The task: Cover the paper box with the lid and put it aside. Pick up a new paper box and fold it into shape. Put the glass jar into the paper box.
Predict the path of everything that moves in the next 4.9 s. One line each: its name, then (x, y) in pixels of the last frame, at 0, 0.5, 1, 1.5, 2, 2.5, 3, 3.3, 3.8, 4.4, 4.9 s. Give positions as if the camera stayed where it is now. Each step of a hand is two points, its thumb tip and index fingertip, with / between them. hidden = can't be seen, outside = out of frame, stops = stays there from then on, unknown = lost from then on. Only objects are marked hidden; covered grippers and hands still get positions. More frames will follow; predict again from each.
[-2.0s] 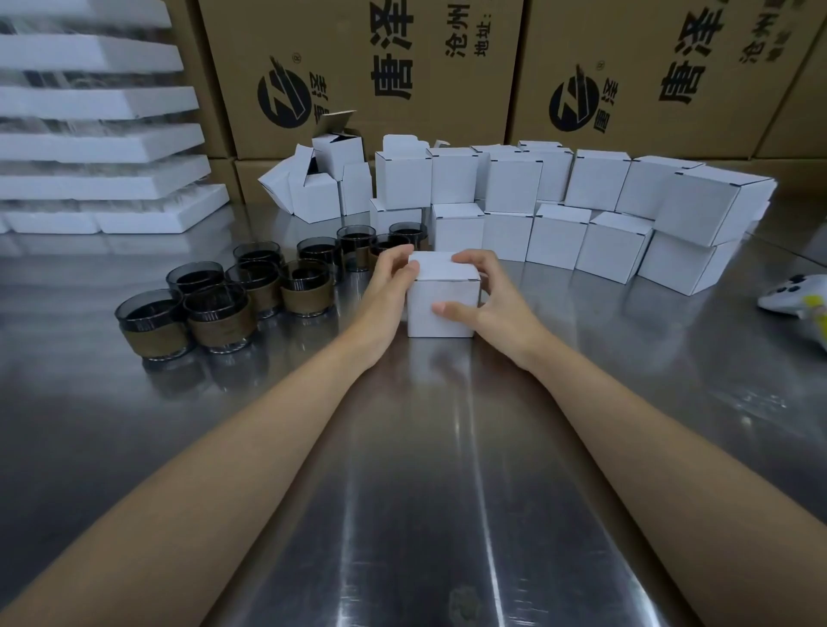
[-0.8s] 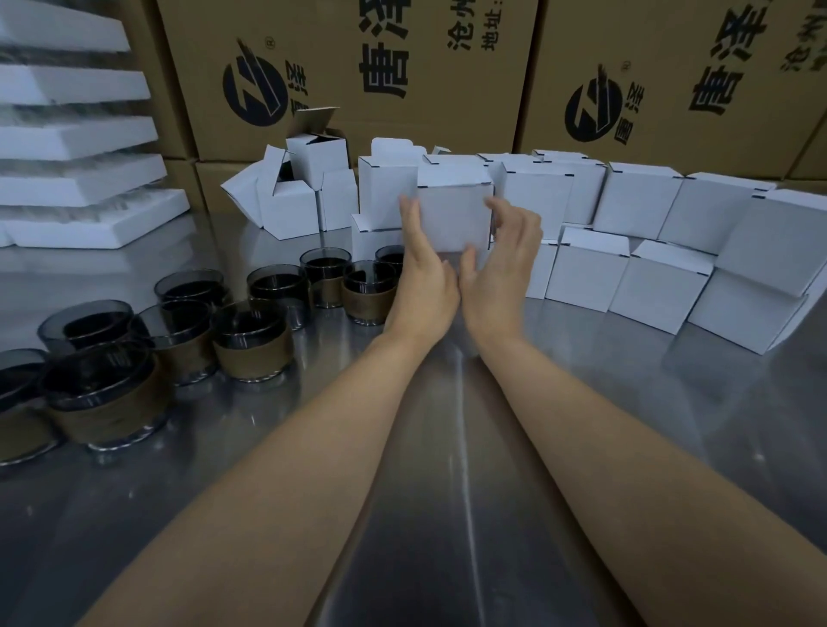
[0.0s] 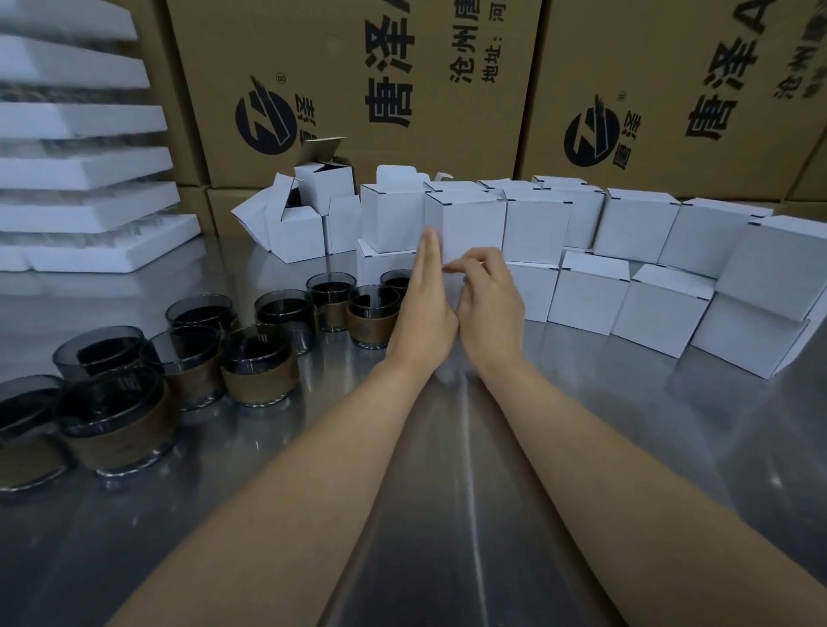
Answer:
white paper box: (324, 184) (324, 184) (324, 184) (324, 184) (334, 177) (334, 126) (385, 269) (424, 377) (433, 394) (475, 395) (427, 383)
left hand: (447, 289)/(425, 233) (405, 330)/(437, 302) (374, 281)/(413, 269) (297, 194)/(306, 203) (320, 160)/(319, 154) (305, 111)/(298, 69) (342, 239)/(290, 173) (386, 345)/(371, 270) (426, 332)/(400, 296) (471, 370)/(450, 347) (413, 343)/(384, 304)
right hand: (467, 285)/(447, 267) (437, 332)/(422, 342) (396, 371)/(384, 380) (379, 325)/(351, 328) (358, 309)/(336, 321) (359, 311)/(335, 318) (469, 363)/(438, 344) (499, 344)/(489, 301) (455, 346)/(458, 318) (556, 358)/(516, 332) (412, 391)/(433, 350)

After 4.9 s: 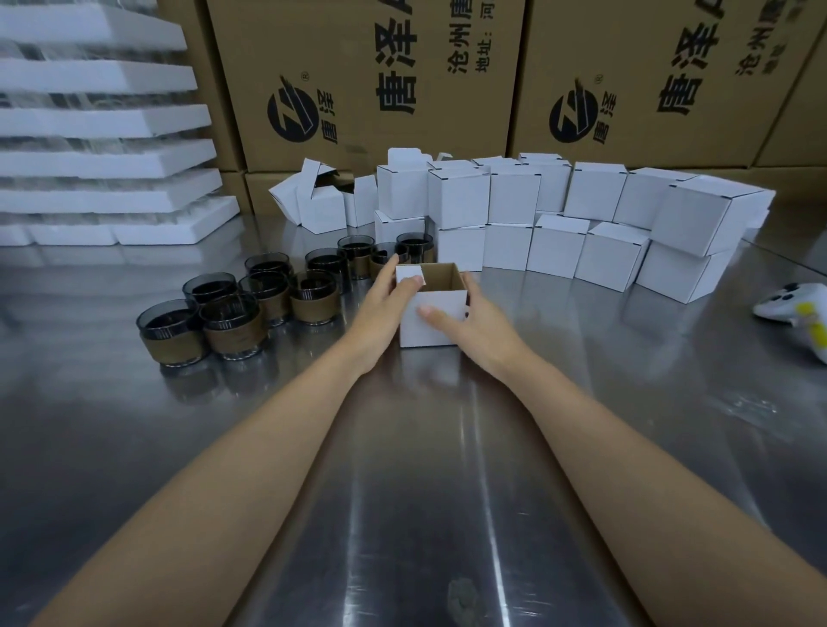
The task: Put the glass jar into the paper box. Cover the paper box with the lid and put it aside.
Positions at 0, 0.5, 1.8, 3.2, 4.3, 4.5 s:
white paper box: (432, 308) (422, 307) (461, 290) (432, 316) (441, 299) (443, 301)
dark glass jar with brown band: (314, 296) (314, 296) (396, 287) (434, 263) (440, 277) (440, 277)
left hand: (420, 274)/(400, 253) (377, 269)/(408, 263) (416, 302)/(378, 248) (448, 268)/(409, 274) (405, 270)/(428, 272) (408, 264)/(427, 259)
right hand: (420, 303)/(435, 279) (417, 308)/(434, 282) (457, 291)/(491, 266) (429, 306)/(451, 272) (445, 299)/(458, 278) (443, 307)/(464, 247)

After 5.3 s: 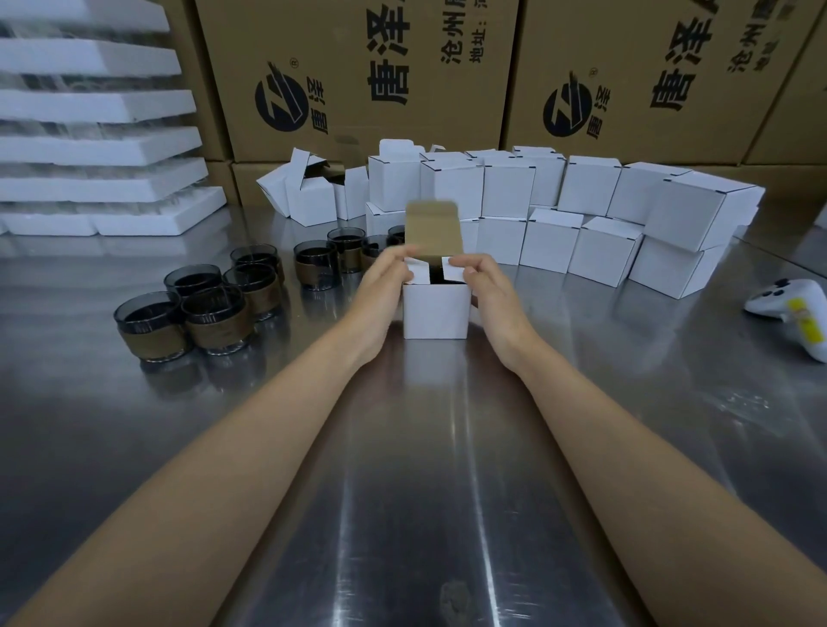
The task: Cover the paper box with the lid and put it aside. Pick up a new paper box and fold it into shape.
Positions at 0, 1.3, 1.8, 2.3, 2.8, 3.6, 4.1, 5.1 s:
white paper box: (435, 301) (435, 304) (437, 301) (504, 244) (571, 202) (567, 193) stops
left hand: (407, 276)/(427, 251) (423, 270)/(428, 262) (419, 275)/(425, 255) (470, 277)/(471, 238) (536, 248)/(531, 202) (524, 236)/(532, 208) (462, 250)/(471, 261) (358, 199)/(368, 215)
right hand: (465, 270)/(450, 265) (447, 259)/(449, 253) (437, 283)/(445, 254) (501, 244)/(540, 220) (570, 217)/(604, 191) (562, 228)/(563, 208) (477, 257)/(460, 255) (385, 286)/(388, 303)

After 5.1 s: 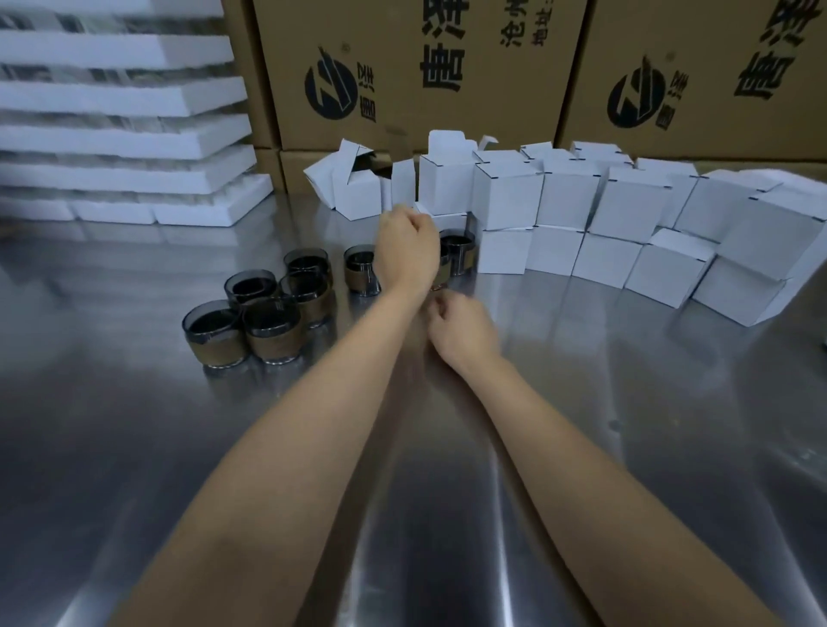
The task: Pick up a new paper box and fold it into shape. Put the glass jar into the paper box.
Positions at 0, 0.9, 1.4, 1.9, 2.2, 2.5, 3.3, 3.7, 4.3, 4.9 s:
white paper box: (399, 187) (404, 183) (405, 182) (397, 135) (444, 146) (482, 260) (482, 324) (479, 325) (492, 317) (497, 319)
left hand: (413, 213)/(422, 229) (395, 168)/(388, 167) (391, 175)/(389, 172) (381, 121)/(384, 128) (427, 109)/(427, 119) (484, 247)/(480, 257) (486, 285)/(455, 288) (422, 270)/(430, 276) (437, 290)/(452, 294) (456, 290)/(465, 314)
right hand: (434, 301)/(436, 317) (402, 281)/(412, 282) (400, 283)/(411, 282) (402, 280)/(412, 283) (430, 280)/(436, 284) (540, 304)/(531, 294) (524, 282)/(540, 264) (533, 277)/(536, 270) (557, 300)/(546, 277) (544, 291)/(527, 295)

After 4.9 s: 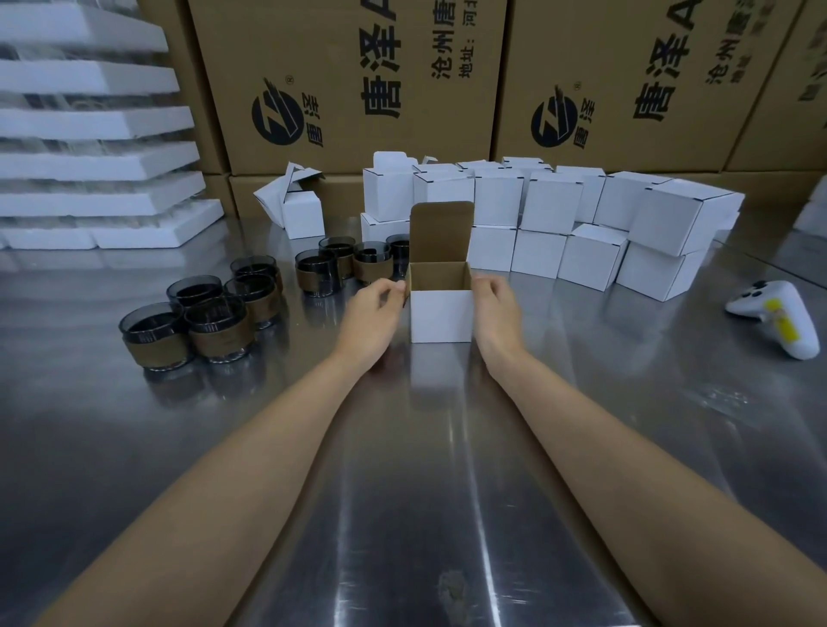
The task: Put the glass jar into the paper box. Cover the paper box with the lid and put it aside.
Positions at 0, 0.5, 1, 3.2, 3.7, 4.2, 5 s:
dark glass jar with brown band: (218, 330) (218, 330) (218, 330) (330, 322) (328, 317) (363, 267) (425, 281)
left hand: (398, 278)/(410, 301) (413, 279)/(407, 303) (416, 282)/(406, 280) unknown
right hand: (480, 274)/(466, 281) (477, 274)/(465, 242) (478, 270)/(458, 271) (311, 312)/(305, 301) (322, 298)/(319, 306) (373, 245)/(367, 246) (440, 281)/(433, 285)

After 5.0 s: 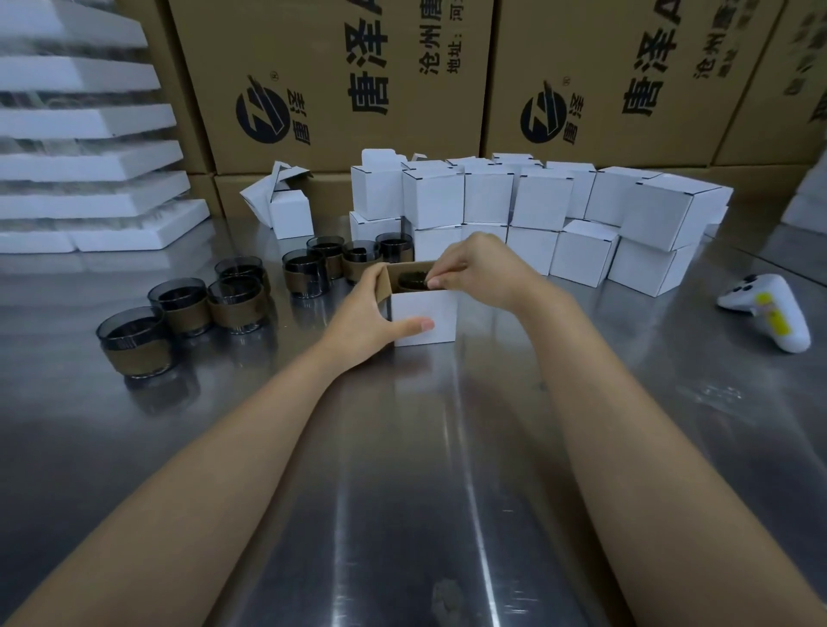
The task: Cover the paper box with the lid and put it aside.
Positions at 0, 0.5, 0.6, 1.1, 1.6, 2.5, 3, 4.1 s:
left hand: (433, 320)/(396, 264) (435, 321)/(404, 263) (429, 309)/(399, 259) (364, 287)/(382, 280) (399, 276)/(393, 256) (396, 276)/(399, 256) (392, 269)/(407, 272) (401, 281)/(411, 260)
right hand: (431, 280)/(424, 284) (499, 253)/(483, 244) (501, 283)/(484, 272) (436, 279)/(428, 279) (435, 281)/(425, 268) (442, 272)/(423, 262) (434, 263)/(427, 260) (426, 287)/(425, 274)

